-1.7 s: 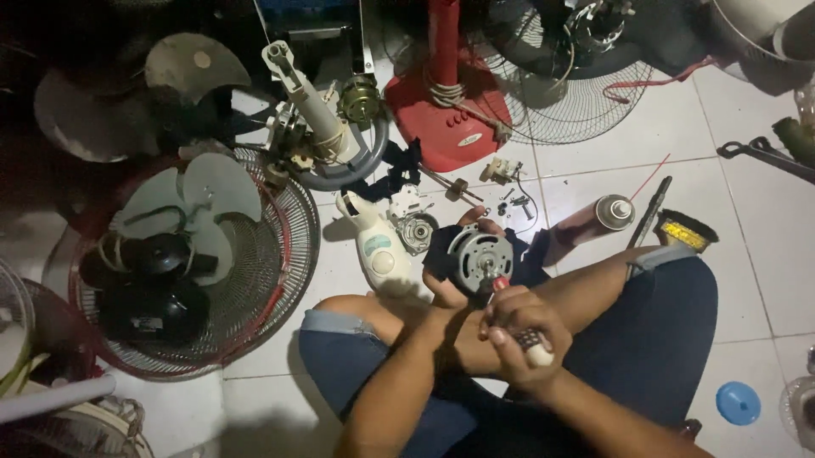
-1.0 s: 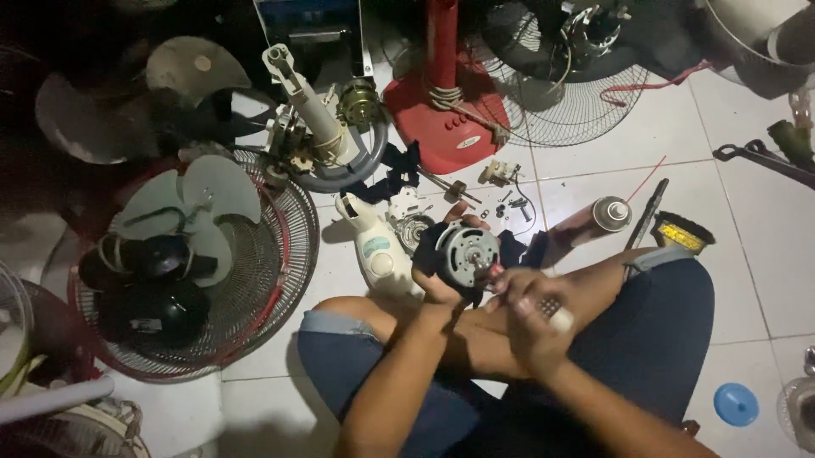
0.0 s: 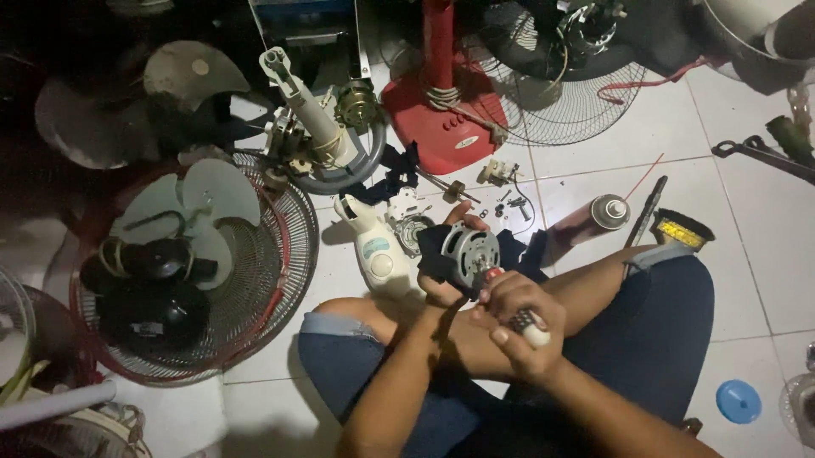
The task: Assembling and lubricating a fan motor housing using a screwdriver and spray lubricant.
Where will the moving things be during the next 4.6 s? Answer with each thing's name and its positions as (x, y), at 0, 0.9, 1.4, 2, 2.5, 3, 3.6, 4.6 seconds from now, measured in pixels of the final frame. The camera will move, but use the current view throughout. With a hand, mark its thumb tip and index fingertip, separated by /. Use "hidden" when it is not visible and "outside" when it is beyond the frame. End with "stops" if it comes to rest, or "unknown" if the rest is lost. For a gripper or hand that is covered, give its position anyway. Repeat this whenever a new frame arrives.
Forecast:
screwdriver with red and black dotted handle: (517, 312) (506, 306) (532, 224) (523, 282) (536, 259) (523, 278) (519, 289) (540, 263)
left hand: (447, 265)/(465, 201) (448, 292)/(464, 200) (427, 268)/(451, 199) (452, 264)/(467, 205) (431, 259)/(464, 206) (430, 275)/(463, 203) (452, 271)/(466, 207) (435, 244)/(473, 201)
right hand: (500, 323)/(507, 316) (490, 328)/(490, 323) (562, 191)/(527, 191) (546, 292)/(528, 295) (585, 236)/(558, 256) (555, 293)/(537, 301) (535, 308)/(520, 313) (593, 261)/(567, 274)

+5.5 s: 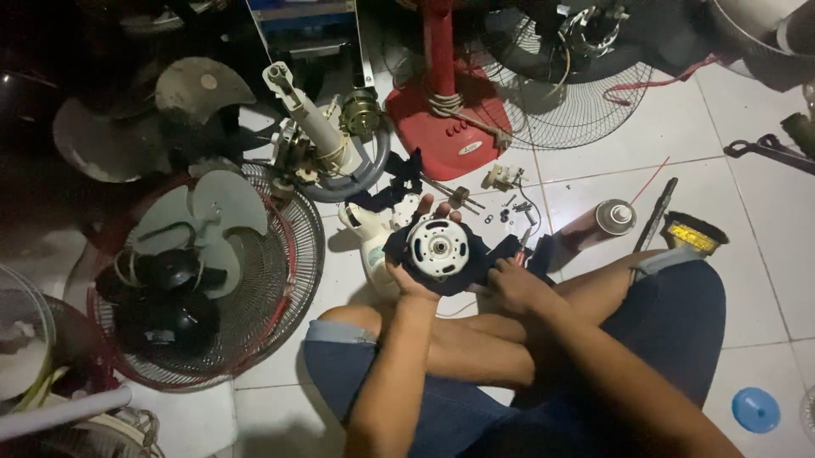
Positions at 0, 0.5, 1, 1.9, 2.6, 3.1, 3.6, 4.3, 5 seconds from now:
round grey metal motor housing: (439, 247) (462, 244) (493, 256) (521, 279) (545, 253) (553, 271) (545, 274) stops
screwdriver with red and black dotted handle: (520, 258) (528, 271) (522, 282) (522, 282) (522, 282) hidden hidden hidden hidden
black wiping cloth: (458, 275) (481, 270) (456, 258) (493, 264) (482, 253) (511, 267) (505, 271) (499, 271) (495, 269)
left hand: (412, 241)/(449, 198) (427, 237)/(465, 194) (448, 236)/(485, 196) (481, 262)/(526, 214) (440, 217)/(496, 189) (545, 257)/(547, 213) (547, 264)/(535, 205) (539, 273)/(520, 205) (536, 237)/(533, 222)
right hand: (493, 297)/(491, 280) (505, 279)/(515, 252) (481, 288)/(518, 235) (500, 311)/(523, 240) (564, 261)/(546, 199) (578, 267)/(540, 234) (573, 276)/(533, 217) (568, 292)/(537, 224) (546, 276)/(530, 226)

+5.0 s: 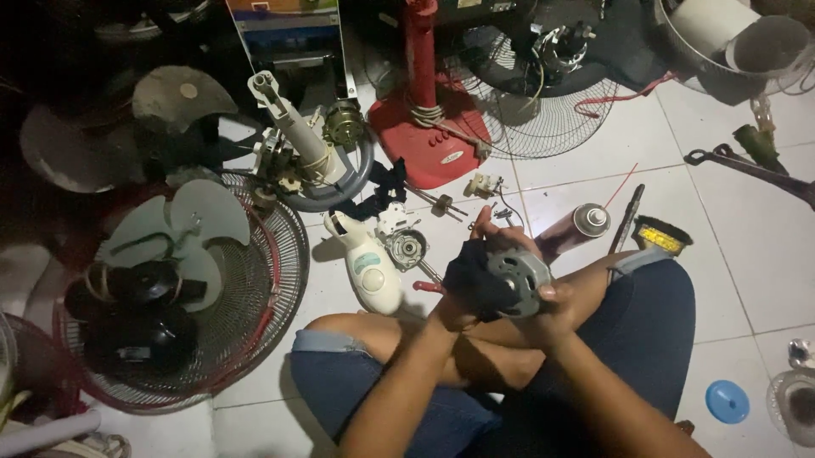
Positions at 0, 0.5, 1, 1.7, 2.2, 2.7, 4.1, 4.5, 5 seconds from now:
round grey metal motor housing: (520, 282) (522, 286) (522, 282) (522, 284) (520, 283) (518, 283) (525, 279) (509, 287) (557, 279)
black wiping cloth: (475, 280) (479, 282) (474, 277) (477, 285) (476, 283) (475, 283) (464, 263) (467, 262) (503, 243)
left hand: (513, 247)/(510, 233) (488, 240)/(499, 248) (486, 250)/(506, 221) (514, 288)/(482, 217) (511, 286)/(486, 221) (514, 283)/(490, 221) (417, 239)/(450, 208) (462, 252)/(476, 210) (383, 232)/(432, 195)
right hand: (525, 284)/(507, 236) (526, 292)/(510, 249) (566, 286)/(504, 230) (551, 284)/(500, 232) (550, 290)/(504, 241) (547, 281)/(507, 236) (563, 267)/(506, 229) (541, 272)/(498, 249) (586, 264)/(549, 239)

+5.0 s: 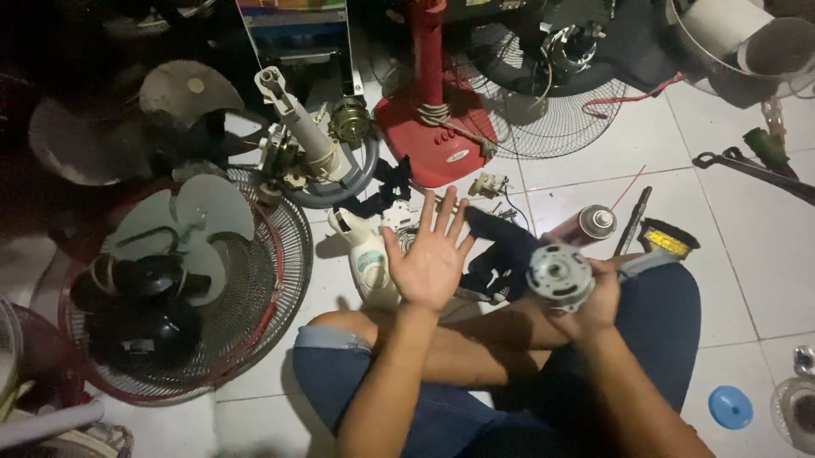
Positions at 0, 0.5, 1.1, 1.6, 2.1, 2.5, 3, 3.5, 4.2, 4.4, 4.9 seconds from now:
round grey metal motor housing: (559, 276) (527, 264) (472, 264) (463, 275) (451, 266) (450, 260) (456, 263) (470, 251) (462, 264) (452, 258) (462, 259)
black wiping cloth: (506, 239) (511, 231) (490, 216) (579, 235) (468, 261) (467, 250) (492, 269) (494, 245) (500, 276) (477, 262) (467, 282)
left hand: (386, 227)/(436, 191) (497, 279)/(500, 246) (430, 260)/(463, 239) (420, 253)/(471, 215) (430, 250)/(458, 209) (430, 237)/(457, 203) (422, 240)/(448, 199) (446, 254)/(451, 208) (419, 239)/(451, 206) (423, 231)/(452, 208) (436, 241)/(474, 207)
right hand: (589, 262)/(552, 237) (518, 284)/(552, 222) (475, 307)/(499, 252) (596, 251)/(617, 225) (473, 296)/(469, 259) (468, 298)/(461, 267) (482, 302)/(483, 276) (479, 300)/(490, 264) (502, 269)/(509, 244) (467, 292)/(466, 254) (455, 310)/(454, 252)

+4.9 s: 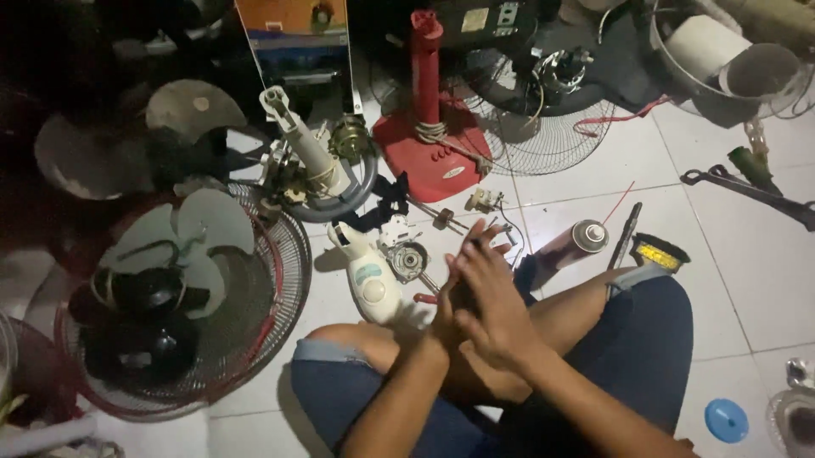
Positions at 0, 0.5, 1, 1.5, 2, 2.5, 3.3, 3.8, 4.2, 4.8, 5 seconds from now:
round grey metal motor housing: (460, 271) (469, 273) (478, 274) (466, 280) (488, 278) (492, 280) (454, 284) (462, 269) (484, 277) (496, 291) (483, 288)
black wiping cloth: (465, 293) (475, 267) (483, 246) (482, 271) (515, 267) (528, 272) (459, 296) (490, 295) (515, 280) (515, 268) (513, 259)
left hand: (435, 254)/(471, 221) (440, 273)/(462, 235) (463, 298)/(465, 223) (443, 266)/(453, 220) (451, 267)/(467, 228) (449, 270)/(478, 232) (436, 264)/(464, 235) (432, 251)/(458, 227) (450, 251)/(474, 225) (447, 266)/(491, 240) (458, 267)/(491, 234)
right hand: (454, 321)/(451, 264) (456, 283)/(446, 254) (480, 240)/(481, 241) (483, 258)/(468, 241) (530, 260)/(505, 240) (537, 258)/(514, 247) (477, 297)/(470, 270) (478, 328)/(463, 303) (529, 278)/(523, 241) (522, 255)/(514, 252) (495, 276)/(493, 242)

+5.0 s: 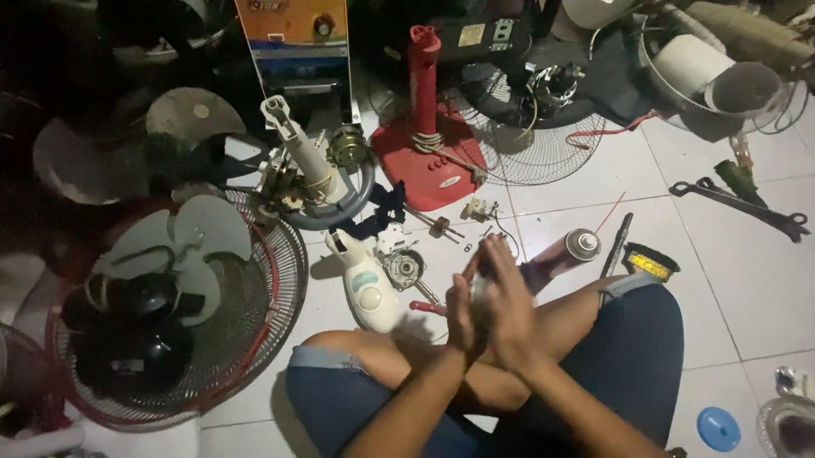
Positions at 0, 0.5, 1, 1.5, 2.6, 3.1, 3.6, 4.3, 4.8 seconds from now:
round grey metal motor housing: (480, 295) (509, 286) (487, 293) (475, 287) (464, 284) (471, 280) (477, 288) stops
black wiping cloth: (509, 267) (505, 251) (519, 260) (537, 273) (469, 296) (472, 291) (508, 290) (484, 300) (476, 303)
left hand: (456, 274)/(487, 242) (500, 312)/(483, 234) (437, 292)/(471, 245) (420, 268)/(471, 244) (429, 268)/(468, 247) (439, 268)/(479, 252) (440, 264)/(481, 250) (451, 272)/(486, 255) (447, 271)/(484, 256)
right hand: (492, 283)/(489, 250) (547, 270)/(527, 245) (525, 280)/(515, 239) (559, 271)/(562, 254) (474, 301)/(458, 287) (466, 297)/(454, 280) (524, 291)/(505, 269) (483, 292)/(464, 283) (482, 299)/(460, 291)

